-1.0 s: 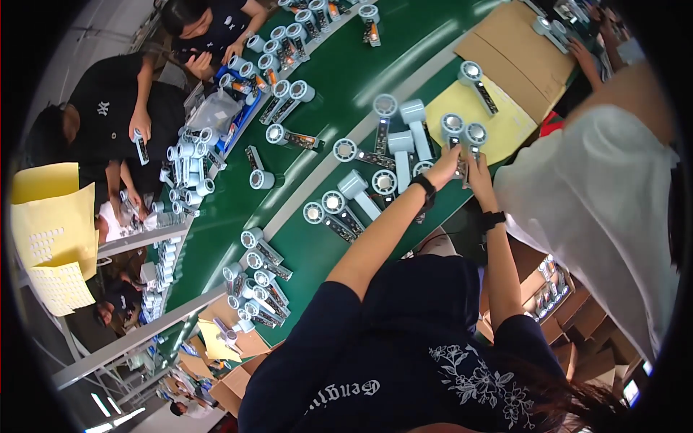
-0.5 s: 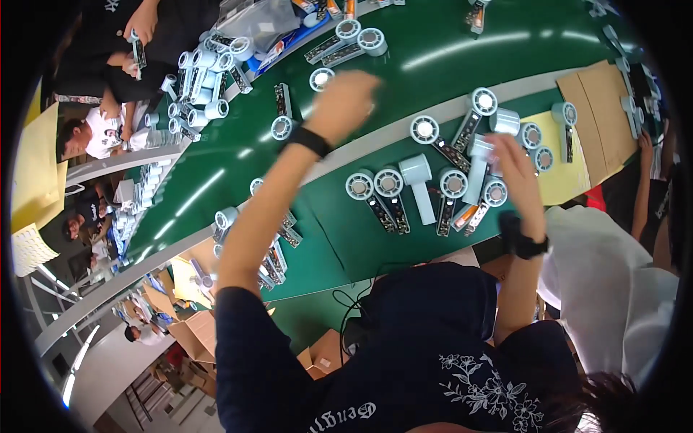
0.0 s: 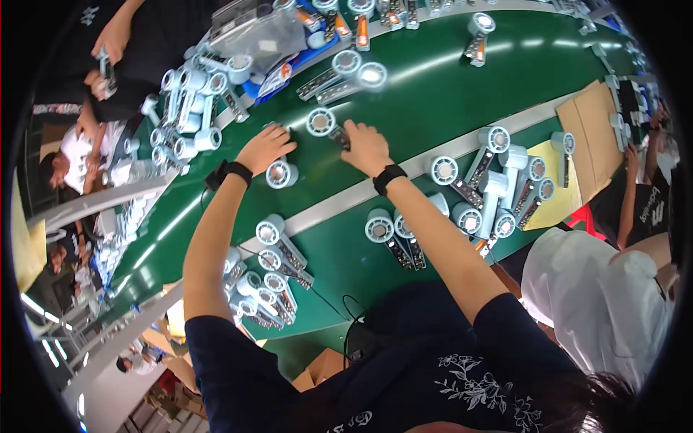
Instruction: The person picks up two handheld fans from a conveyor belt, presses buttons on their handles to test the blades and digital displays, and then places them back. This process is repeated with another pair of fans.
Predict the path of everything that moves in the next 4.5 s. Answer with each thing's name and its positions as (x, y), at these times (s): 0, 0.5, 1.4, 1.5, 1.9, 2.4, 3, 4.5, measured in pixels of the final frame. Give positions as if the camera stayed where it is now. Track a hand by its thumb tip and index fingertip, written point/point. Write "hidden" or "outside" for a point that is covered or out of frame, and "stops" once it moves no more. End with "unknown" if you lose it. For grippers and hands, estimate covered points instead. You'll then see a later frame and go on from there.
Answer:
light blue handheld fan: (279, 166) (285, 182) (328, 362) (332, 368) (338, 374) (346, 365) hidden (357, 368)
light blue handheld fan: (332, 130) (368, 158) (418, 263) (422, 267) (421, 275) (422, 279) (420, 276) hidden
left hand: (278, 147)/(295, 141) (288, 210)/(277, 193) (343, 384)/(337, 359) (346, 393)/(339, 364) (355, 399)/(346, 365) (363, 391)/(352, 357) unknown
right hand: (349, 147)/(358, 131) (358, 210)/(362, 185) (418, 358)/(404, 318) (423, 364)/(407, 324) (429, 373)/(410, 331) (435, 374)/(419, 331) (437, 366)/(417, 325) unknown

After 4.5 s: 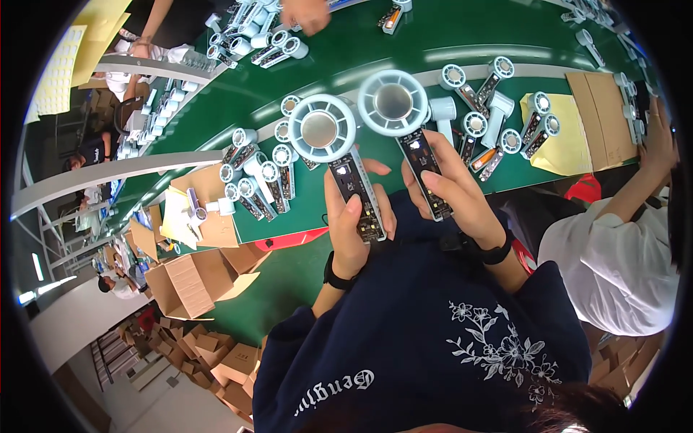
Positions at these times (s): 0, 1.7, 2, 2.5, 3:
light blue handheld fan: (340, 160) (346, 167) (350, 164) (388, 138) (494, 114)
light blue handheld fan: hidden (409, 139) (412, 135) (448, 126) (530, 136)
left hand: (353, 193)/(354, 144) (356, 186)/(356, 151) (361, 181)/(361, 149) (401, 157)/(401, 127) (497, 132)/(501, 128)

